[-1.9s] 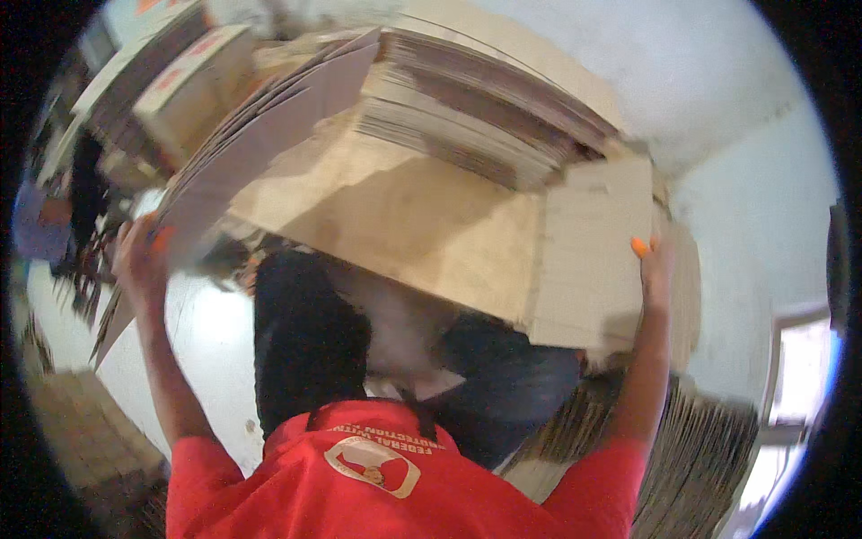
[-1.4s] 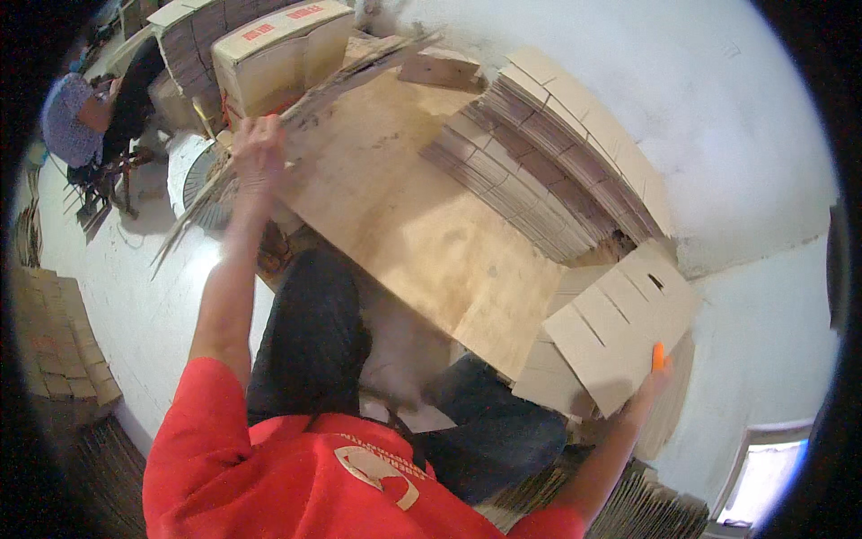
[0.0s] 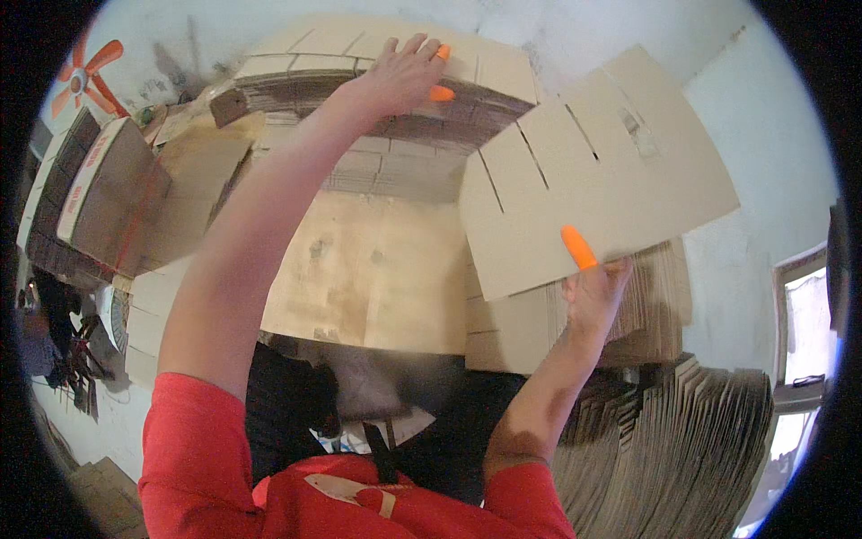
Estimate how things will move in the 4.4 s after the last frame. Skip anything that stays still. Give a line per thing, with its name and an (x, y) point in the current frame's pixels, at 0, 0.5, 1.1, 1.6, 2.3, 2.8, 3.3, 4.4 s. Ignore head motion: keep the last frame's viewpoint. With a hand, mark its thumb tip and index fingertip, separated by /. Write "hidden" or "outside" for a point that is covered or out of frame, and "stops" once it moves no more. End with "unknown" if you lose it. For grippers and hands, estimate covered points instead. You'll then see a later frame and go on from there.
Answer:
short slotted cardboard sheet with tear: (593, 175) (561, 197) (582, 187) (598, 173) (563, 170) (565, 178) (568, 173) (545, 182)
long slotted cardboard strip: (377, 47) (399, 72) (334, 92) (344, 147) (391, 242) (395, 239) (385, 239) hidden
long slotted cardboard strip: hidden hidden hidden (390, 57) (377, 53) (381, 57) (347, 110) (389, 235)
left hand: (434, 89)/(440, 59) (432, 41)/(416, 47) (412, 102)/(426, 82) (415, 189)/(424, 176) (445, 94)/(450, 58) (434, 71)/(456, 57) (422, 126)/(432, 109) (436, 83)/(448, 72)
right hand: (581, 239)/(594, 233) (578, 243)/(587, 234) (560, 243)/(597, 239) (542, 240)/(563, 230) (492, 234)/(503, 225) (495, 238)/(505, 230) (498, 234)/(513, 222) (505, 248)/(506, 231)

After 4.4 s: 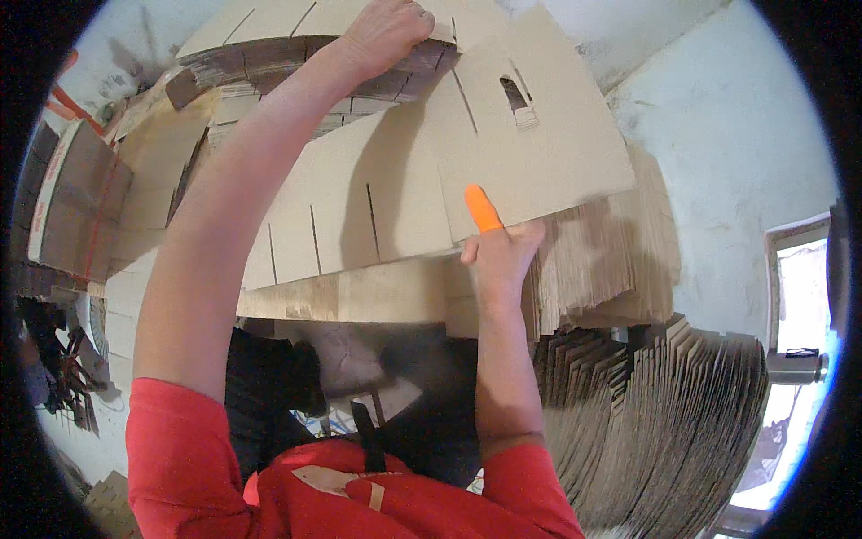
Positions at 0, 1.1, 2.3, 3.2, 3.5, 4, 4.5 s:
short slotted cardboard sheet with tear: (525, 135) (514, 141) (510, 147) (384, 189) (388, 184) (359, 223) (382, 243)
long slotted cardboard strip: hidden hidden hidden (300, 334) (291, 289) (250, 273) (291, 307)
long slotted cardboard strip: (350, 202) hidden hidden (296, 288) (298, 223) (252, 229) (265, 252)
long slotted cardboard strip: (317, 20) (309, 173) (353, 220) (295, 231) (299, 184) (256, 200) (261, 212)
long slotted cardboard strip: hidden (339, 16) (299, 49) (303, 168) (285, 148) (235, 183) (249, 182)
left hand: (401, 35)/(413, 23) (415, 252)/(427, 214) (405, 83)/(407, 73) (305, 182)/(310, 131) (212, 244)/(200, 175) (233, 275)/(234, 243) (247, 290)/(250, 279)
right hand: (483, 208)/(483, 190) (487, 193)/(485, 199) (485, 188)/(479, 205) (405, 165)/(404, 154) (372, 121)/(369, 120) (395, 161)/(406, 144) (447, 318)/(450, 264)

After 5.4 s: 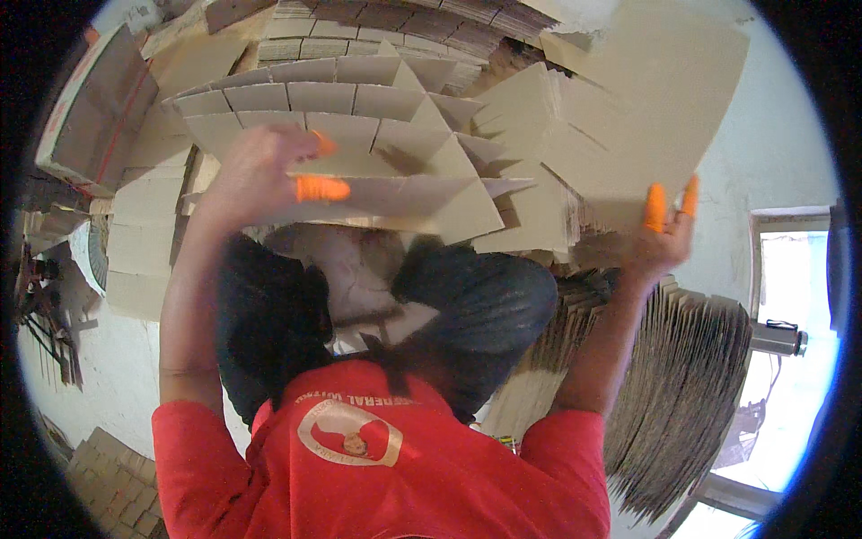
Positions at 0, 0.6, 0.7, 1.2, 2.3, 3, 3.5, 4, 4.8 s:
long slotted cardboard strip: (364, 198) (327, 196) (325, 197) (320, 194) (306, 203) (306, 203) (306, 203) (306, 203) (337, 203)
long slotted cardboard strip: (337, 100) (337, 100) (337, 100) (337, 100) (323, 127) (295, 119) stops
long slotted cardboard strip: (337, 70) (337, 70) (337, 70) (337, 70) (337, 70) (274, 87) (276, 84) (282, 85) (235, 89)
short slotted cardboard sheet: (646, 115) (468, 113) (465, 113) (460, 117) (439, 134) (428, 124) (402, 131) (399, 137) (382, 148)
left hand: (327, 186)/(322, 147) (342, 189)/(343, 177) (344, 189)/(343, 178) (343, 183)/(346, 171) (306, 113)/(302, 109) (300, 75)/(305, 63) (296, 72)/(294, 63) (302, 68)/(299, 64) (361, 189)/(362, 181)
right hand: (650, 190)/(681, 181) (549, 146)/(574, 93) (547, 147)/(574, 92) (532, 154)/(557, 101) (512, 169)/(532, 109) (506, 159)/(505, 92) (457, 142)/(437, 85) (462, 168)/(437, 93) (426, 210)/(408, 162)

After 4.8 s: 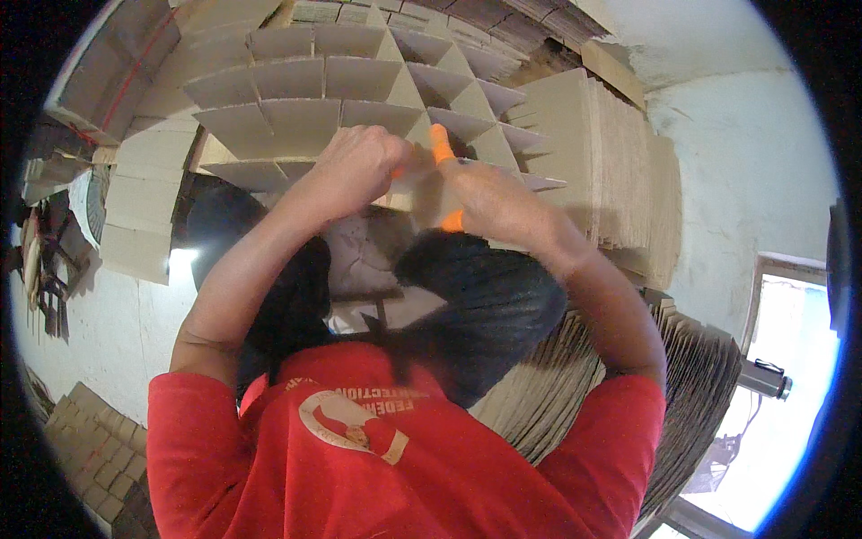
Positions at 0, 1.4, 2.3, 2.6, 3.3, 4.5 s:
long slotted cardboard strip: (364, 178) (371, 177) (311, 169) (307, 169) (313, 160) (377, 178)
short slotted cardboard sheet: (555, 141) (617, 166) (424, 91) (418, 84) (385, 96) (357, 118)
left hand: (390, 167)/(392, 159) (315, 160)/(311, 119) (316, 171)/(321, 160) (317, 167)/(322, 159) (320, 163)/(323, 159) (327, 153)/(327, 141)
right hand: (454, 199)/(443, 146) (645, 209)/(642, 211) (512, 92)/(537, 26) (495, 85)/(523, 25) (451, 92)/(463, 29) (600, 222)/(621, 212)

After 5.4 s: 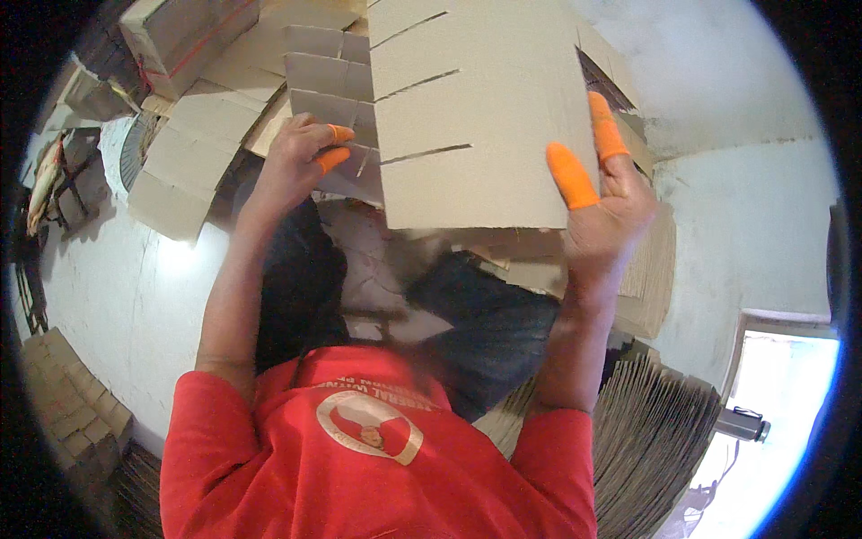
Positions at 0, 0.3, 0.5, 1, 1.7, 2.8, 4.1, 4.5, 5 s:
long slotted cardboard strip: (353, 168) (350, 161) (348, 160) (344, 167) (420, 183) hidden hidden hidden hidden
short slotted cardboard sheet: (474, 115) (437, 102) (428, 97) (397, 96) (369, 120) hidden hidden hidden hidden
short slotted cardboard sheet: hidden hidden hidden hidden (575, 210) (597, 209) (571, 149) (525, 107) (663, 167)
long slotted cardboard strip: hidden hidden hidden hidden outside outside outside outside (574, 17)
left hand: (343, 159)/(348, 135) (346, 156)/(350, 141) (346, 154)/(350, 141) (349, 159)/(349, 148) (353, 154)/(355, 147) (427, 136)/(444, 121) (423, 124)/(421, 115) (481, 122)/(478, 115) (572, 60)/(584, 35)
right hand: (553, 152)/(595, 102) (500, 126)/(534, 70) (483, 115)/(515, 61) (449, 123)/(469, 63) (376, 193)/(386, 134) (585, 239)/(606, 215) (611, 209)/(614, 201) (584, 175)/(584, 175) (646, 219)/(641, 220)

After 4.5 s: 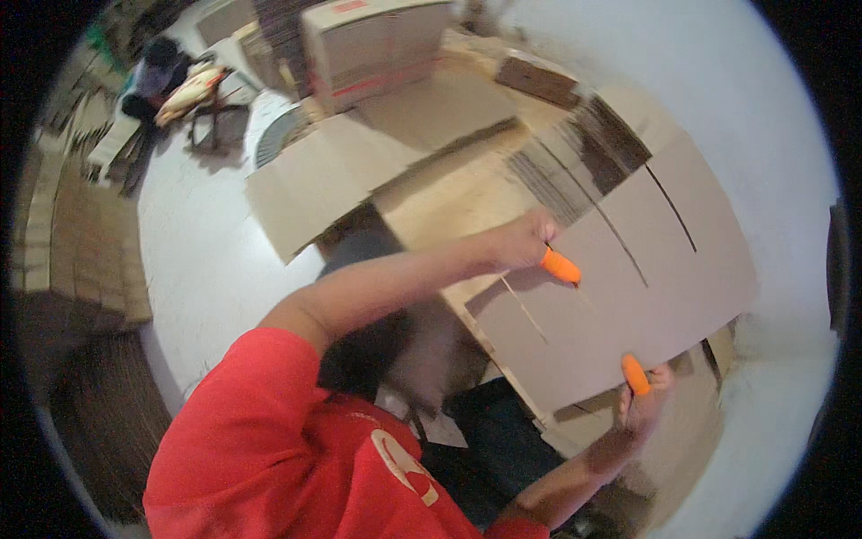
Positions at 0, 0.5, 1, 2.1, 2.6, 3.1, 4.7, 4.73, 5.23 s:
short slotted cardboard sheet: (613, 283) (726, 373) (721, 376) (737, 379) (727, 363) (731, 374) (721, 370) (720, 370) (715, 354)
long slotted cardboard strip: (646, 115) (698, 190) (692, 195) (647, 288) (650, 335) (668, 339) hidden hidden hidden
long slotted cardboard strip: hidden hidden hidden (697, 197) (686, 184) (689, 189) (606, 367) (606, 367) hidden
long slotted cardboard strip: hidden hidden hidden hidden hidden hidden (612, 236) (613, 236) (594, 321)
left hand: (572, 279)/(574, 271) (686, 234)/(705, 209) (693, 216)/(697, 217) (599, 342)/(613, 335) (687, 229)/(698, 219) (700, 231)/(712, 229) (604, 306)/(623, 294) (603, 304)/(623, 293) (675, 314)/(703, 275)
right hand: (648, 361)/(648, 361) (688, 421)/(683, 420) (687, 406)/(674, 421) (671, 388)/(670, 386) (652, 382)/(655, 377) (664, 382)/(656, 389) (665, 395)/(654, 405) (665, 397)/(655, 406) (644, 380)/(642, 394)

